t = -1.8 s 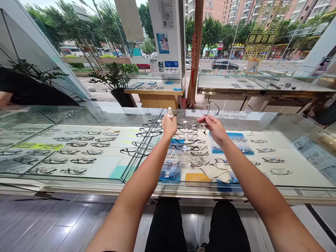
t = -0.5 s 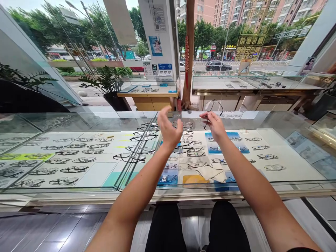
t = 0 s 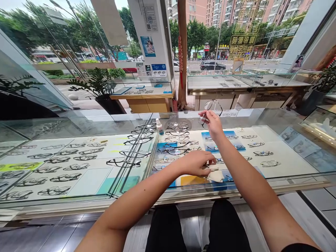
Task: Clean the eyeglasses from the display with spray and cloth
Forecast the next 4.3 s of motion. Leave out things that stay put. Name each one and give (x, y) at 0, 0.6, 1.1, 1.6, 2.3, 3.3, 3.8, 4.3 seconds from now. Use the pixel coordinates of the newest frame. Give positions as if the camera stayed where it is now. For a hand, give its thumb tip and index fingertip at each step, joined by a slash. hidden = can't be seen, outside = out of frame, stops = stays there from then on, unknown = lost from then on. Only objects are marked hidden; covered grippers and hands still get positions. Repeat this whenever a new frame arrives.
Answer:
black-framed eyeglasses: (210, 111) (209, 111) (204, 112) (196, 119) (195, 120) (191, 121) stops
beige cleaning cloth: (215, 172) (196, 146) (184, 131) (189, 132) (191, 133) (188, 132) (191, 133) (191, 131)
left hand: (209, 172)/(214, 167) (193, 141)/(192, 139) (185, 123)/(183, 123) (191, 125)/(184, 128) (194, 127)/(192, 131) (194, 128)/(194, 125) (191, 126)/(191, 133) (198, 135)/(195, 130)
right hand: (205, 109)/(202, 114) (205, 110)/(201, 115) (201, 112)/(198, 117) (194, 118)/(191, 123) (194, 119)/(190, 123) (192, 122)/(194, 123) stops

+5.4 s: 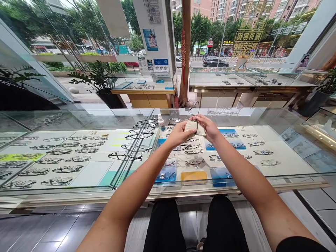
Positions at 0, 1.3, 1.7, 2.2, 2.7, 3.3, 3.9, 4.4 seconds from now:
black-framed eyeglasses: (193, 119) (190, 124) (190, 125) (190, 124) (189, 124) (194, 116) (191, 116) (187, 117)
beige cleaning cloth: (193, 127) (186, 123) (186, 121) (186, 122) (185, 121) (180, 118) (173, 120) (177, 123)
left hand: (199, 131)/(194, 129) (185, 115)/(188, 122) (192, 123)/(188, 119) (185, 117)/(187, 121) (189, 118)/(187, 120) (177, 109)/(178, 110) (187, 117)/(179, 116) (193, 125)/(185, 107)
right hand: (195, 117)/(195, 119) (191, 126)/(191, 128) (190, 126)/(190, 128) (191, 124)/(192, 127) (188, 127)/(188, 130) (197, 116)/(198, 118) (196, 116)/(198, 120) (194, 120)/(196, 125)

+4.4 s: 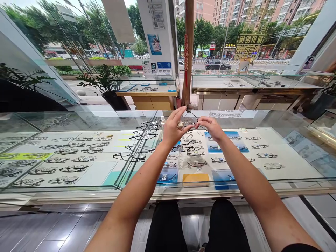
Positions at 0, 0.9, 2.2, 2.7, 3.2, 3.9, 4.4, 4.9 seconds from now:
black-framed eyeglasses: (190, 119) (189, 113) stops
beige cleaning cloth: (180, 125) (171, 121) stops
left hand: (196, 126)/(188, 109) (187, 117)/(172, 106) (186, 117)/(176, 107) stops
right hand: (197, 122)/(198, 126) (195, 121)/(203, 108) (198, 118)/(205, 106) stops

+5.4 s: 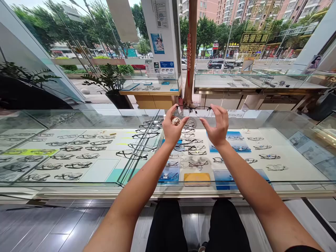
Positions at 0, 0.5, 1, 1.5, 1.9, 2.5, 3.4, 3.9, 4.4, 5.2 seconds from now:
black-framed eyeglasses: (193, 110) (191, 110) (192, 110) (190, 112) (190, 112) (191, 115) (199, 116) (195, 116) (194, 121) (155, 131)
beige cleaning cloth: (176, 121) (175, 123) (175, 122) (176, 121) (176, 122) (177, 121) (181, 123) (185, 126) (184, 126) (165, 134)
left hand: (189, 117)/(178, 105) (189, 117)/(174, 106) (189, 118)/(176, 106) (189, 118)/(177, 107) (189, 118)/(177, 107) (189, 118)/(178, 107) (190, 119)/(187, 119) (199, 122)/(197, 124) (194, 123)/(193, 125) (148, 139)/(150, 139)
right hand: (201, 118)/(209, 102) (199, 119)/(206, 103) (209, 112)/(206, 107) (210, 109)/(203, 111) (210, 109)/(203, 111) (205, 113)/(202, 116) (200, 118)/(200, 119) (197, 121)/(195, 122) (200, 122)/(199, 129) (210, 117)/(219, 127)

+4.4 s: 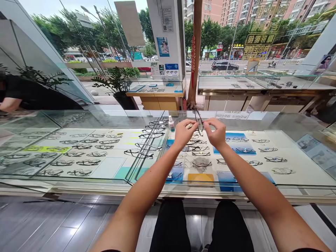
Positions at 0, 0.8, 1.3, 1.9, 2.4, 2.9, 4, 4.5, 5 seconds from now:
black-framed eyeglasses: (199, 122) (161, 131) (170, 127) (205, 135) (201, 132) (163, 132) (155, 133) (160, 131) (164, 125)
beige cleaning cloth: (189, 126) (171, 134) (156, 141) (200, 153) (198, 150) hidden hidden hidden hidden
left hand: (199, 123)/(197, 126) (154, 139)/(156, 139) (172, 130)/(168, 131) (200, 125)/(199, 128) (202, 124)/(199, 128) (159, 134)/(159, 134) (147, 137)/(149, 137) (153, 135)/(155, 136) (156, 126)/(157, 127)
right hand: (205, 122)/(204, 129) (214, 118)/(223, 127) (201, 127)/(211, 135) (198, 126)/(202, 132) (198, 127)/(202, 131) (195, 129)/(197, 135) stops

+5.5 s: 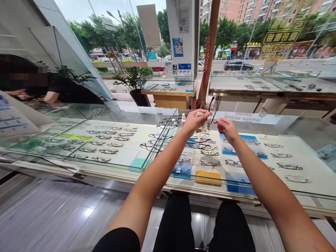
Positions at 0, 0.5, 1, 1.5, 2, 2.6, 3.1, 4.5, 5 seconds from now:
black-framed eyeglasses: (212, 112) (210, 118) (210, 119) (206, 120) (203, 117) (202, 116) (205, 118) (235, 108) (236, 111)
beige cleaning cloth: (201, 122) (199, 121) (200, 122) (193, 118) (193, 119) (195, 120) (198, 123) (204, 131) (214, 158)
left hand: (213, 113)/(209, 115) (212, 120)/(207, 122) (212, 120)/(209, 124) (202, 113)/(201, 115) (203, 113)/(202, 115) (205, 115)/(203, 118) (207, 119)/(206, 122) (207, 125)/(207, 121) (221, 160)/(221, 153)
right hand: (216, 119)/(215, 124) (211, 122)/(212, 124) (212, 121)/(213, 124) (216, 122)/(216, 123) (210, 125)/(205, 125) (211, 124)/(210, 111) (220, 118)/(223, 105) (220, 116)/(219, 114) (223, 114)/(221, 118)

